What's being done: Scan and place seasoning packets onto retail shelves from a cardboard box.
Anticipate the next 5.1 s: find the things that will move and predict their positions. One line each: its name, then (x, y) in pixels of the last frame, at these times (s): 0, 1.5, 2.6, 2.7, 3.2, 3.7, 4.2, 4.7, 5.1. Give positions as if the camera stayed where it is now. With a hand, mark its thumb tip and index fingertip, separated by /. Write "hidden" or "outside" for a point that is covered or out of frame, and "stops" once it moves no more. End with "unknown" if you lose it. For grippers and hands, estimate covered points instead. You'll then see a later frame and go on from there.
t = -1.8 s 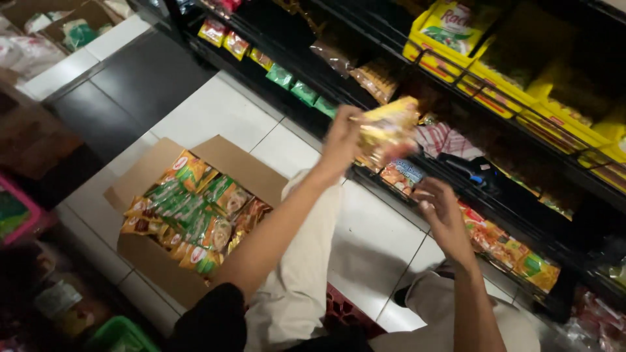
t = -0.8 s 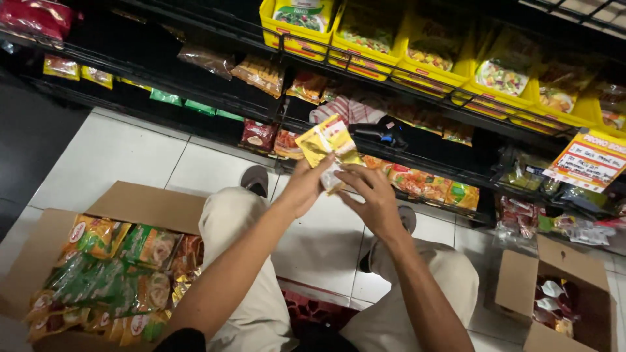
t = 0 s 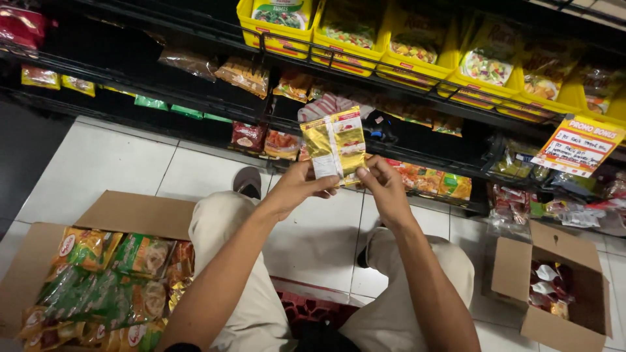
gold rendang seasoning packet: (335, 147) (354, 168) (317, 138) (317, 138) (325, 134) (332, 146) (329, 148) (288, 121) (281, 114)
black barcode scanner: (378, 125) (378, 125) (356, 135) (357, 136) (390, 178) (360, 188) (358, 188) (354, 186) (331, 199)
left hand: (335, 180)/(337, 173) (344, 199)/(342, 189) (318, 176)/(318, 160) (318, 177)/(318, 160) (323, 176)/(324, 155) (326, 179)/(329, 165) (338, 183)/(329, 153) (305, 153)/(287, 126) (298, 151)/(280, 123)
right hand: (360, 170)/(361, 174) (351, 186)/(349, 179) (366, 119)/(367, 124) (374, 118)/(375, 123) (394, 167)/(386, 168) (353, 183)/(351, 185) (351, 185)/(349, 186) (341, 221)/(337, 215) (326, 240)/(317, 235)

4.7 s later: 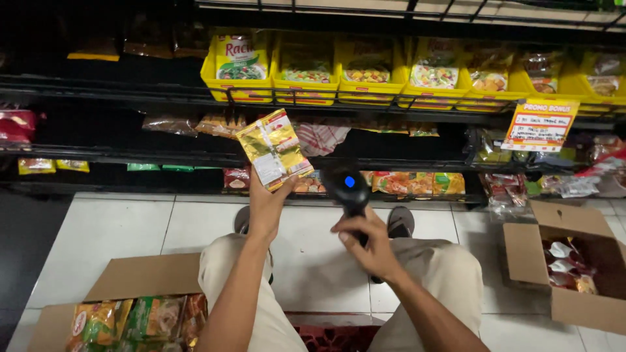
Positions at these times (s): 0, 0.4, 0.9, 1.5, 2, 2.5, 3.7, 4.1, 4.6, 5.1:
gold rendang seasoning packet: (275, 150) (266, 145) (274, 147) (274, 148) (274, 147) (275, 148) (285, 154) (350, 224) (339, 227) (351, 193)
black barcode scanner: (350, 198) (330, 215) (352, 194) (335, 205) (350, 193) (333, 214) (350, 207) (381, 187) (384, 190) (406, 176)
left hand: (296, 176)/(275, 155) (289, 175)/(268, 153) (295, 177)/(273, 152) (295, 177)/(273, 153) (293, 177)/(273, 152) (293, 178)/(277, 154) (284, 174)/(285, 165) (326, 204)/(350, 228) (344, 210)/(345, 228) (328, 194)/(334, 189)
right hand: (342, 233)/(338, 229) (333, 255)/(322, 252) (345, 226)/(335, 217) (335, 240)/(325, 237) (349, 216)/(375, 175) (324, 235)/(330, 235) (339, 224)/(340, 229) (362, 202)/(359, 186) (363, 203)/(362, 188) (379, 185)/(384, 177)

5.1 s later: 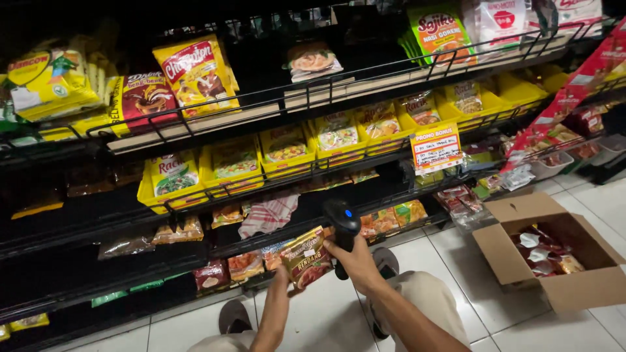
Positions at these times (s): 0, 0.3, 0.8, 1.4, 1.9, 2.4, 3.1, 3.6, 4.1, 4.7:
gold rendang seasoning packet: (307, 259) (302, 250) (354, 94) (341, 28) (341, 8) (346, 18) (356, 18) (352, 52) (356, 51) (363, 46)
black barcode scanner: (343, 229) (349, 225) (351, 223) (354, 217) (355, 214) (349, 211) (340, 206) (339, 210) stops
left hand: (287, 268)/(294, 260) (302, 270)/(293, 258) (347, 124)/(337, 100) (332, 19)/(322, 32) (335, 11)/outside (338, 24)/(346, 4) (341, 30)/(339, 32) (347, 60)/(335, 38) (358, 71)/(334, 55) (366, 66)/(341, 48)
right hand: (326, 244)/(329, 235) (335, 233)/(339, 230) (341, 226)/(342, 226) (342, 222)/(344, 220) (344, 220)/(344, 219) (338, 219)/(341, 217) (330, 217)/(334, 212) (329, 221)/(332, 217) stops

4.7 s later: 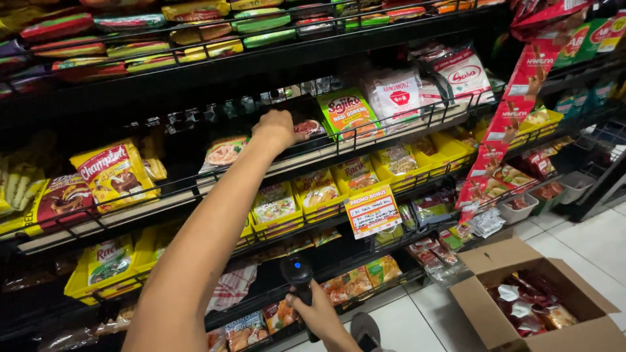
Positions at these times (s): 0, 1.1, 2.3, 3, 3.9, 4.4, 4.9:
black barcode scanner: (298, 282) (301, 281) (298, 285) (295, 282) (294, 294) (284, 321) (287, 333)
seasoning packet with pale dish picture: (225, 151) (236, 140) (253, 139) (254, 135) (248, 146) hidden hidden
left hand: (308, 139)/(285, 126) (256, 118)/(240, 120) (255, 143)/(229, 142) (248, 131)/(230, 142) outside outside outside
right hand: (289, 295)/(293, 290) (289, 296)/(293, 290) (288, 299)/(293, 294) (287, 299)/(291, 292) (286, 309)/(288, 304) (276, 334)/(276, 323) (278, 341)/(279, 334)

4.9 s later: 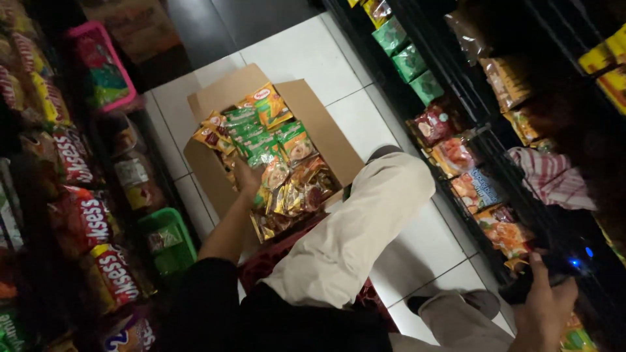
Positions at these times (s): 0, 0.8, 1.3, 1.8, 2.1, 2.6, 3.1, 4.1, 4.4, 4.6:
black barcode scanner: (550, 269) (532, 250) (546, 276) (542, 269) (541, 270) (494, 287) (561, 284) (619, 311) (605, 295) (600, 301)
green seasoning packet: (269, 169) (405, 98) (271, 165) (270, 168) hidden hidden hidden hidden hidden hidden
gold rendang seasoning packet: hidden hidden hidden (301, 195) (319, 163) (527, 247) (559, 280) (561, 254) (564, 241) (558, 236)
left hand: (265, 163)/(238, 154) (395, 79)/(392, 78) (266, 148)/(247, 144) (298, 194)/(291, 193) (328, 150)/(318, 152) (538, 222)/(536, 214) (578, 244)/(575, 242) (561, 240)/(560, 259) (561, 224)/(568, 243) (561, 221)/(564, 229)
right hand: (535, 256)/(541, 255) (514, 251)/(515, 248) (528, 266)/(531, 263) (521, 263)/(522, 261) (522, 265)/(522, 264) (542, 270)/(509, 254) (547, 280)/(545, 266) (585, 290)/(597, 289) (554, 281)/(572, 282) (552, 282)/(577, 281)

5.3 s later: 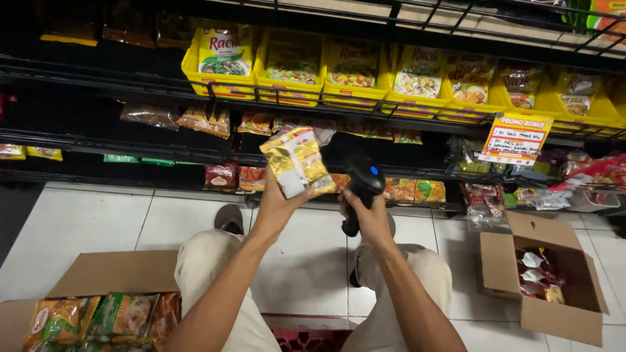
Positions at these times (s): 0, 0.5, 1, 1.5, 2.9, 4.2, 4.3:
black barcode scanner: (362, 189) (340, 201) (339, 201) (348, 194) (380, 176) stops
gold rendang seasoning packet: (297, 163) (277, 155) (278, 156) (287, 158) (530, 45) outside outside
left hand: (313, 193)/(289, 157) (296, 182)/(271, 150) (297, 182)/(271, 151) (305, 188)/(286, 158) (514, 83)/(506, 55) (522, 18)/outside (528, 15)/outside
right hand: (344, 193)/(345, 191) (328, 214)/(333, 221) (326, 214)/(331, 216) (334, 207)/(335, 204) (366, 187)/(374, 176) stops

